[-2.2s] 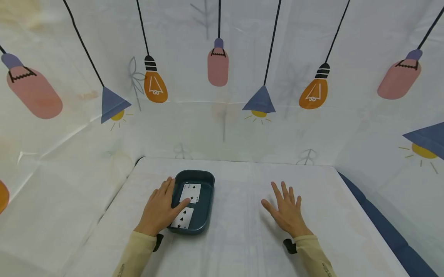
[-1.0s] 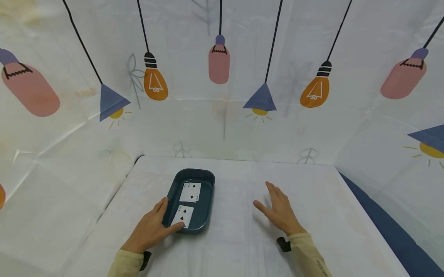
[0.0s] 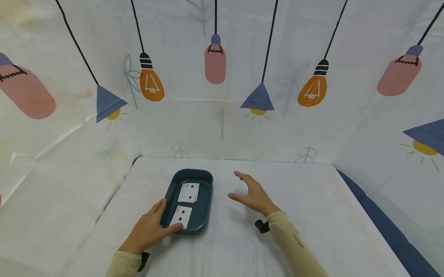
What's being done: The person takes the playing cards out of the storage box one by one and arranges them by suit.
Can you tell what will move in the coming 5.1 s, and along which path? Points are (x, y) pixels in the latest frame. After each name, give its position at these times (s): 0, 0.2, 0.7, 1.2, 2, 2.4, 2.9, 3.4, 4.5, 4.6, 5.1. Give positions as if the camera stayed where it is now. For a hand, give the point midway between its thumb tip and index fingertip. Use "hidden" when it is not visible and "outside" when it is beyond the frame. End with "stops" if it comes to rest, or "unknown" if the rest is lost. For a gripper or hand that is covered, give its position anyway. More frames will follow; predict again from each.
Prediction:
right hand: (232, 186) (226, 184) (212, 179) (201, 176) (190, 180) (190, 182) (187, 184) (188, 190) stops

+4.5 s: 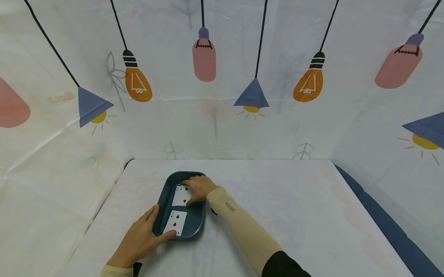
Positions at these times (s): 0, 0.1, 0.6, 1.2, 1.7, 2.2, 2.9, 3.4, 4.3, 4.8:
two of spades playing card: (182, 195) (182, 195) (183, 193) (183, 193) (184, 192) (186, 191) (198, 187) (212, 188) (232, 195) (235, 196)
right hand: (183, 196) (183, 196) (183, 194) (182, 193) (182, 192) (183, 192) (196, 189) (211, 190) (231, 196) (233, 199)

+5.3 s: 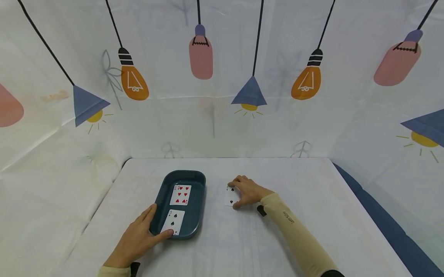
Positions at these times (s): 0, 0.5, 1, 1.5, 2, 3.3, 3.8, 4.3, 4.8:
right hand: (231, 198) (226, 193) (214, 189) (197, 185) (185, 183) (178, 190) (178, 194) stops

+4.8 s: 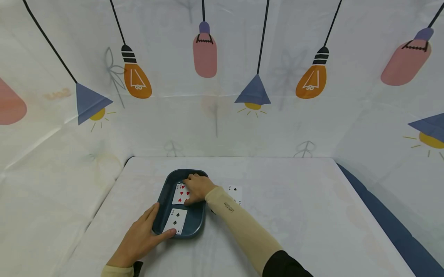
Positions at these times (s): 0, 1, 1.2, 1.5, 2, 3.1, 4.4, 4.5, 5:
six of hearts playing card: (181, 194) (183, 192) (184, 192) (186, 190) (189, 183) (219, 184) (256, 196) stops
right hand: (182, 194) (181, 193) (182, 192) (183, 191) (187, 184) (218, 185) (256, 199) stops

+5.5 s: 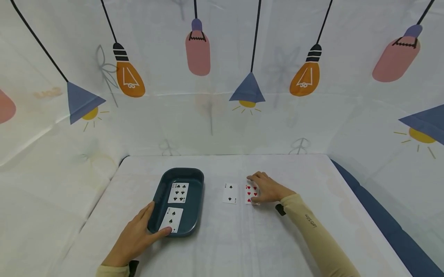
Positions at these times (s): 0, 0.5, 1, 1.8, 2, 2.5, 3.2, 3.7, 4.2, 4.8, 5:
right hand: (250, 191) (240, 183) (222, 187) (193, 182) (188, 181) (177, 180) (174, 189) (177, 192) stops

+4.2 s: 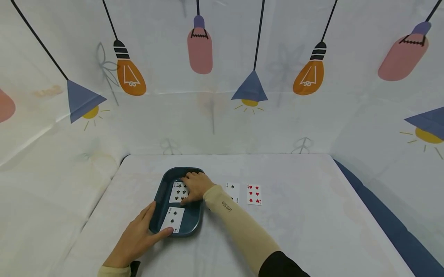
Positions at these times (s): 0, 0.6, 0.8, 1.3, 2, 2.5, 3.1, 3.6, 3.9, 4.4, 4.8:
black six playing card: (179, 192) (179, 192) (178, 192) (179, 191) (180, 187) (188, 184) (210, 183) (230, 186) (245, 186) (263, 191) (273, 194)
right hand: (180, 192) (180, 193) (180, 193) (180, 191) (179, 188) (188, 184) (211, 184) (231, 187) (246, 188) (265, 193) (275, 196)

